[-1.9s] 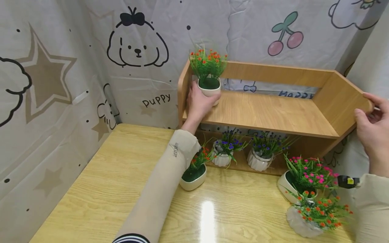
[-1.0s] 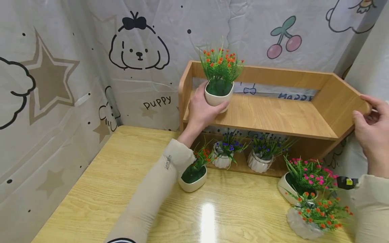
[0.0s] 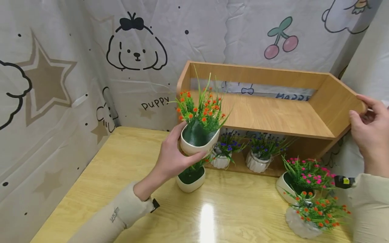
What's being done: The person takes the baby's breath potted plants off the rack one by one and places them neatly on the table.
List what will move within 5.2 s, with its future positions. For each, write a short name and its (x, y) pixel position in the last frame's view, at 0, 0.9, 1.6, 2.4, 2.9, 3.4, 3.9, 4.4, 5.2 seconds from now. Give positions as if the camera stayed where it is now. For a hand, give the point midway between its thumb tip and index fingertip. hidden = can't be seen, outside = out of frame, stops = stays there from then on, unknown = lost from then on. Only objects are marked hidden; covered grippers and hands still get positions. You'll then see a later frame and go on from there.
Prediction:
orange-flowered plant in a cream oval pot: (200, 130) (190, 190) (190, 205) (189, 202) stops
left hand: (198, 136) (187, 192) (188, 205) (186, 200) (185, 202) (176, 197) (163, 146) (176, 87) (186, 85)
right hand: (352, 103) (351, 103) (352, 103) (351, 103) (351, 104) (351, 103) (351, 103) (350, 103) (241, 152)

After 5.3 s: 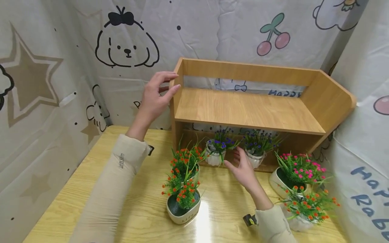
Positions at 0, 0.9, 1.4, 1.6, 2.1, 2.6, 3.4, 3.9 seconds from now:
purple-flowered plant in a white ribbed pot: (218, 149) (218, 149) (217, 149) (217, 148) (222, 152) (234, 158) (255, 171) (259, 174)
right hand: (231, 151) (222, 153) (214, 148) (214, 147) (218, 153) (229, 161) (248, 175) (254, 178)

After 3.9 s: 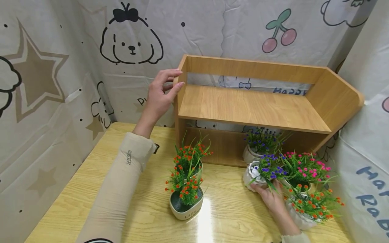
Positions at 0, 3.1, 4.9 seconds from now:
purple-flowered plant in a white ribbed pot: (262, 172) (263, 202) (262, 203)
right hand: (257, 176) (253, 214) (262, 206)

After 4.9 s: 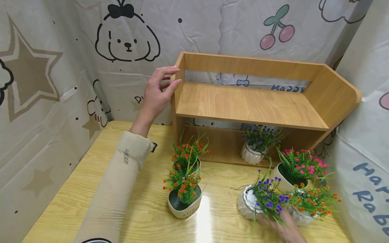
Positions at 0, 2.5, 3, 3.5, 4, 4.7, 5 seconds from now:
purple-flowered plant in a white ribbed pot: (260, 200) hidden (223, 194) stops

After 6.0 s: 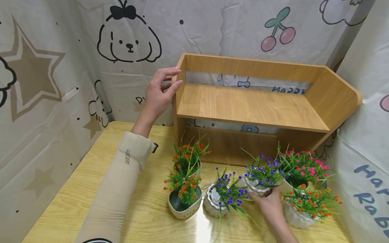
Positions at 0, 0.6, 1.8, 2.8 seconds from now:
purple-flowered plant in a white ribbed pot: (261, 178) (262, 197) (260, 199) (258, 200)
right hand: (253, 182) (250, 201) (250, 201) (263, 206)

